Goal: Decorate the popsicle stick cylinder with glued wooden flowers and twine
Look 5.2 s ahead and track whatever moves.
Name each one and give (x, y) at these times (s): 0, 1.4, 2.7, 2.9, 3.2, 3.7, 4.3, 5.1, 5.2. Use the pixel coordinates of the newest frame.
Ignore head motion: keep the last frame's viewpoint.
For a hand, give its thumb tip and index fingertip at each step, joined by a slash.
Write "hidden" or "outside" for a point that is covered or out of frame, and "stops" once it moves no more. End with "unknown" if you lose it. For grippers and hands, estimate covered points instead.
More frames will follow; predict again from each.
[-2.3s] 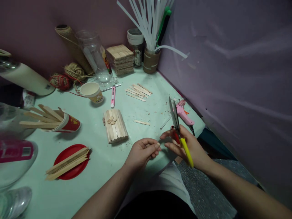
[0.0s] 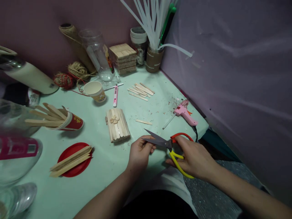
red and yellow handled scissors: (169, 145) (173, 146) (174, 146) (174, 147) (174, 147) (180, 135) (175, 133) stops
left hand: (154, 140)/(154, 140) (158, 142)/(157, 145) (156, 147)/(159, 144) (157, 147)/(159, 144) (158, 146)/(160, 144) (163, 144)/(161, 145) (162, 143)/(163, 147) (164, 145)/(162, 147) (164, 145)/(162, 147)
right hand: (168, 159)/(174, 146) (173, 152)/(179, 149) (174, 156)/(179, 150) (174, 155)/(179, 150) (175, 155)/(179, 149) (171, 143)/(178, 140) (161, 144)/(168, 137) (161, 148)/(168, 138) (161, 147)/(168, 138)

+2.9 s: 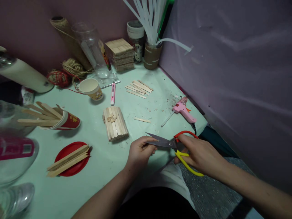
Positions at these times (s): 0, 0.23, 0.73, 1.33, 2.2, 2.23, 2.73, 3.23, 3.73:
red and yellow handled scissors: (173, 144) (173, 144) (179, 133) (173, 131) (173, 133) (173, 133) (171, 134) (169, 142) (170, 143)
left hand: (155, 145)/(158, 142) (156, 144)/(158, 142) (162, 142)/(160, 143) (160, 141)/(161, 145) (163, 143)/(160, 145) (163, 143)/(161, 144) (159, 138)/(156, 140) (154, 141)/(153, 139) (154, 142)/(155, 139)
right hand: (173, 153)/(178, 147) (173, 153)/(178, 147) (170, 141)/(176, 138) (159, 141)/(166, 134) (159, 145)/(166, 136) (159, 145)/(166, 136) (163, 150)/(168, 135) (169, 158)/(175, 144) (170, 154)/(176, 146)

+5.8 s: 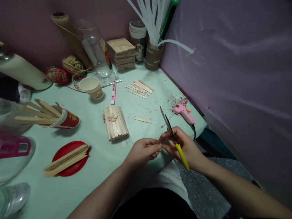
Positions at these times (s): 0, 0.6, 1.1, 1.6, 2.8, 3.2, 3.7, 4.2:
red and yellow handled scissors: (173, 136) (169, 140) (171, 142) (172, 142) (165, 92) (158, 83) (159, 86) (159, 86)
small wooden petal piece: (161, 145) hidden hidden hidden hidden hidden (149, 134) (152, 134)
left hand: (164, 145)/(161, 149) (155, 141)/(155, 139) (154, 145)/(157, 141) (155, 146)/(157, 141) (158, 140)/(155, 140) (151, 133)/(150, 134) (151, 133)/(150, 136) (153, 135)/(152, 138)
right hand: (162, 146)/(166, 139) (169, 154)/(173, 141) (171, 155)/(177, 145) (173, 154)/(179, 146) (167, 100)/(171, 99) (157, 87)/(160, 83) (153, 131)/(151, 126) (155, 135)/(153, 135)

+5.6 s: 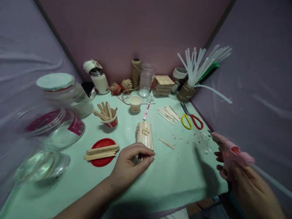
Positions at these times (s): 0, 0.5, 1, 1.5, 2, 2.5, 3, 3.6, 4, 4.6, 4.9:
pink hot glue gun: (232, 156) (175, 141) (166, 134) (169, 135) (169, 135) (166, 134) (166, 131) (202, 148) (219, 160) (218, 160) (217, 159)
small wooden petal piece: (153, 156) hidden hidden hidden hidden hidden hidden (143, 134) (147, 132) stops
left hand: (153, 157)/(154, 155) (147, 153)/(153, 152) (148, 154)/(153, 152) (147, 153)/(151, 151) (146, 151)/(149, 151) (146, 152)/(149, 151) (146, 152)/(150, 150) (141, 136)/(144, 134) (145, 129)/(146, 132) stops
right hand: (228, 159)/(216, 151) (180, 148)/(174, 150) (173, 141)/(169, 149) (174, 143)/(171, 150) (174, 142)/(171, 150) (173, 141)/(171, 148) (170, 138)/(170, 147) (204, 152)/(193, 152) (217, 163)/(204, 164) stops

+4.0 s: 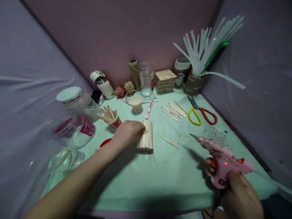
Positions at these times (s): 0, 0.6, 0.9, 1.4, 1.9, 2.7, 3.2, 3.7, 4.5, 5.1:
pink hot glue gun: (225, 161) (223, 160) (223, 160) (222, 160) (249, 155) (229, 154) stops
left hand: (142, 128)/(144, 131) (142, 128)/(144, 130) (140, 128)/(144, 131) (142, 128)/(146, 129) (150, 148)/(141, 129) (144, 150)/(149, 140) (143, 149)/(150, 140) (143, 149)/(150, 141) (144, 146)/(141, 130) (146, 143)/(144, 129)
right hand: (226, 165)/(212, 165) (226, 166)/(213, 167) (225, 165)/(211, 167) (224, 165)/(210, 167) (246, 164)/(239, 156) (155, 134)/(145, 127) (152, 134)/(143, 130) (153, 134)/(144, 130) (151, 135)/(147, 129) (149, 136)/(146, 129)

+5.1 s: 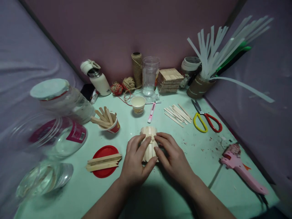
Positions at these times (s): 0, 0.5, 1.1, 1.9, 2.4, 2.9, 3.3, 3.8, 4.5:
popsicle stick cylinder: (149, 144) (149, 144) (149, 145) (148, 145) (150, 145) (154, 141) (152, 138) (152, 135) (151, 135)
small wooden petal piece: hidden hidden (150, 139) (148, 140) (152, 139) (152, 131) (152, 130) (151, 127) (150, 128)
left hand: (153, 155)/(151, 138) (154, 155)/(151, 138) (155, 157)/(144, 133) (151, 158)/(144, 141) (144, 152)/(134, 136) (146, 153)/(133, 133) (150, 154)/(138, 131) (145, 151)/(137, 131) (143, 149)/(140, 133)
right hand: (157, 147)/(153, 138) (157, 146)/(153, 138) (157, 147)/(153, 137) (158, 147)/(149, 138) (162, 144)/(161, 131) (156, 148)/(161, 129) (159, 146)/(163, 127) (152, 150)/(163, 128) (152, 151)/(160, 131)

